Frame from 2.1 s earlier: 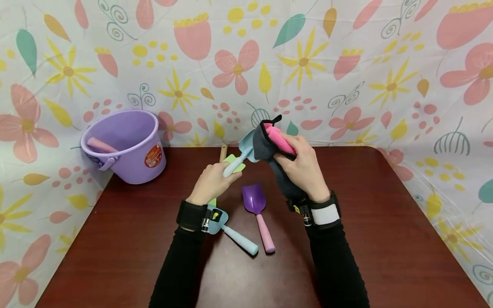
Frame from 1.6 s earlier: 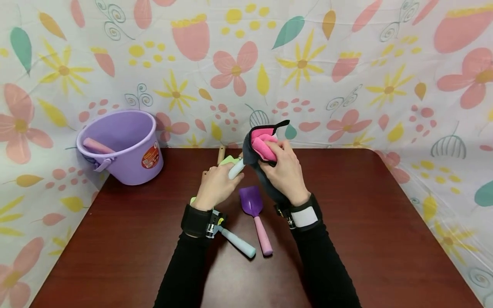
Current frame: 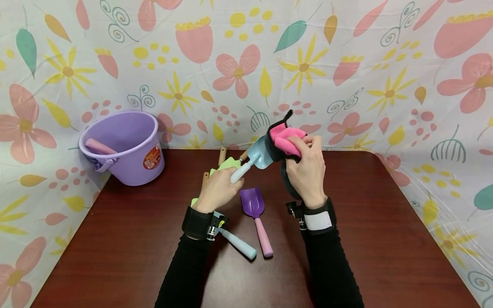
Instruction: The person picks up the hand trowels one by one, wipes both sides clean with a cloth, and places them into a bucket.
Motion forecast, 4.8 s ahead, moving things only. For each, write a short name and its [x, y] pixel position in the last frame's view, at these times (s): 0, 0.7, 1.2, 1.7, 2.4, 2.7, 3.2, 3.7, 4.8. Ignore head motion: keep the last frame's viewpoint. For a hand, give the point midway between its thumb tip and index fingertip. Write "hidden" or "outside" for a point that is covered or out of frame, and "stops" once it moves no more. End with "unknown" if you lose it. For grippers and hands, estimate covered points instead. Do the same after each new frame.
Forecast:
gray and pink cloth: [286, 147] [261, 157] [270, 157] [285, 151] [287, 147] [272, 151] [257, 160] [259, 160] [278, 154]
light blue trowel with rounded blade: [252, 162] [246, 166] [252, 166] [254, 166] [253, 163] [252, 163] [243, 171] [245, 173] [258, 168]
right hand: [295, 147] [273, 161] [281, 156] [296, 150] [299, 147] [284, 151] [268, 161] [269, 160] [290, 152]

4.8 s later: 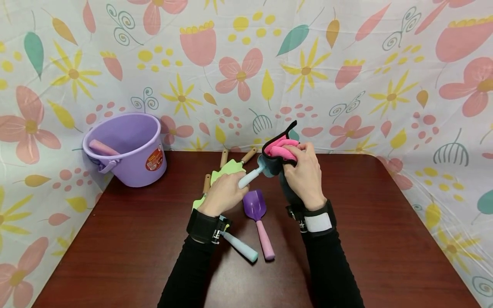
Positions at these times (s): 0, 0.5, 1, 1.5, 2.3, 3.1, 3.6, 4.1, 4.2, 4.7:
gray and pink cloth: [280, 156] [283, 154] [267, 166] [262, 165] [306, 156] [288, 177] [283, 177] [278, 178] [280, 178] [300, 163]
light blue trowel with rounded blade: [260, 170] [260, 169] [251, 172] [246, 177] [264, 173] [270, 171] [270, 171] [268, 173] [267, 173] [263, 173]
left hand: [253, 186] [255, 187] [254, 184] [255, 184] [258, 191] [266, 188] [262, 185] stops
right hand: [292, 154] [294, 155] [278, 166] [272, 166] [318, 145] [304, 149] unknown

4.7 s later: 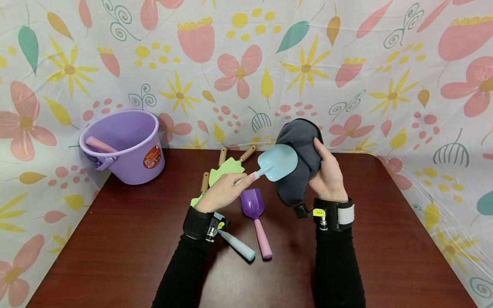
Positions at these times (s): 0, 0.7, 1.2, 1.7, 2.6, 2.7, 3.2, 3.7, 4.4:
gray and pink cloth: [299, 163] [296, 170] [274, 180] [275, 178] [295, 165] [296, 165] [286, 175] [273, 180] [287, 174]
right hand: [318, 136] [312, 140] [298, 152] [299, 146] [313, 137] [315, 136] [306, 140] [300, 146] [307, 139]

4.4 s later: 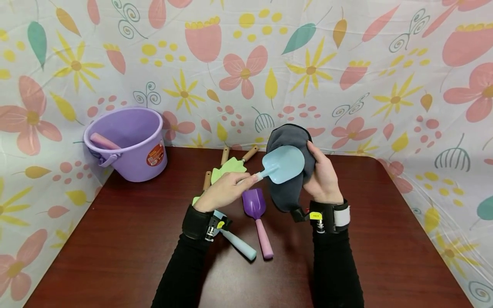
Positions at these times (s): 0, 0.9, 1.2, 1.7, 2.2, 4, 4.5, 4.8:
gray and pink cloth: [291, 175] [313, 170] [320, 175] [332, 185] [338, 195] [317, 205] stops
light blue trowel with rounded blade: [266, 173] [251, 166] [242, 166] [218, 159] [170, 141] hidden hidden hidden
left hand: [258, 185] [247, 180] [237, 179] [213, 173] [165, 151] [130, 147] unknown
right hand: [311, 140] [336, 144] [341, 148] [351, 156] [355, 164] [323, 186] stops

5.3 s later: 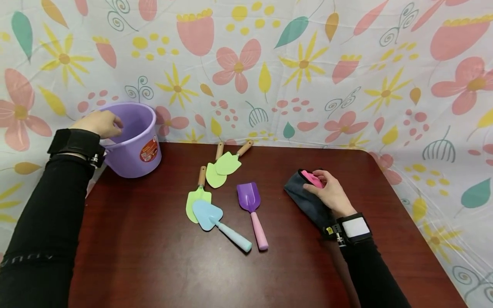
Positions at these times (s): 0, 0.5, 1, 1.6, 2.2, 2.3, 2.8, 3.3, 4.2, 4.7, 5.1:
gray and pink cloth: [309, 198] [309, 197] [309, 198] [308, 198] [307, 198] [307, 198] [306, 198] [305, 196] [309, 179] [291, 166] [268, 155]
light blue trowel with pointed blade: [218, 224] [218, 224] [218, 224] [218, 224] [218, 224] [218, 224] [224, 228] [222, 224] [225, 185] [236, 168] [244, 158]
left hand: [129, 130] [152, 122] [174, 144] [199, 177] [224, 222] [228, 227] [236, 230] [226, 232] [223, 193] [236, 175] [247, 163]
right hand: [317, 179] [319, 178] [317, 180] [316, 185] [313, 186] [313, 186] [312, 186] [314, 187] [322, 172] [304, 159] [282, 152]

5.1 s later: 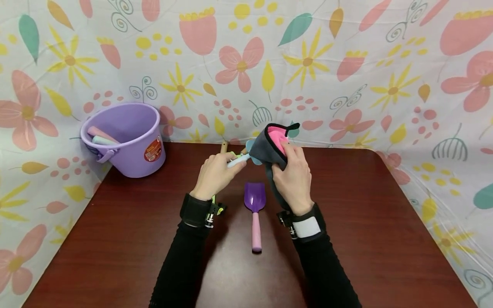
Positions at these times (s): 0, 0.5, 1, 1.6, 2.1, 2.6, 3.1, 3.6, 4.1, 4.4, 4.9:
gray and pink cloth: [271, 154] [266, 148] [270, 149] [276, 147] [289, 149] [283, 147] [262, 149] [259, 148] [265, 147] [273, 147] [294, 143]
light blue trowel with pointed blade: [246, 157] [249, 153] [252, 156] [255, 155] [255, 155] [250, 155] [245, 161] [241, 164] [247, 162] [255, 160] [258, 162]
left hand: [250, 162] [255, 155] [257, 157] [258, 161] [257, 162] [254, 160] [256, 164] [258, 167] [261, 163] [261, 164] [261, 168]
right hand: [285, 151] [275, 149] [279, 149] [288, 147] [305, 143] [298, 142] [277, 149] [273, 152] [278, 150] [286, 147] [310, 139]

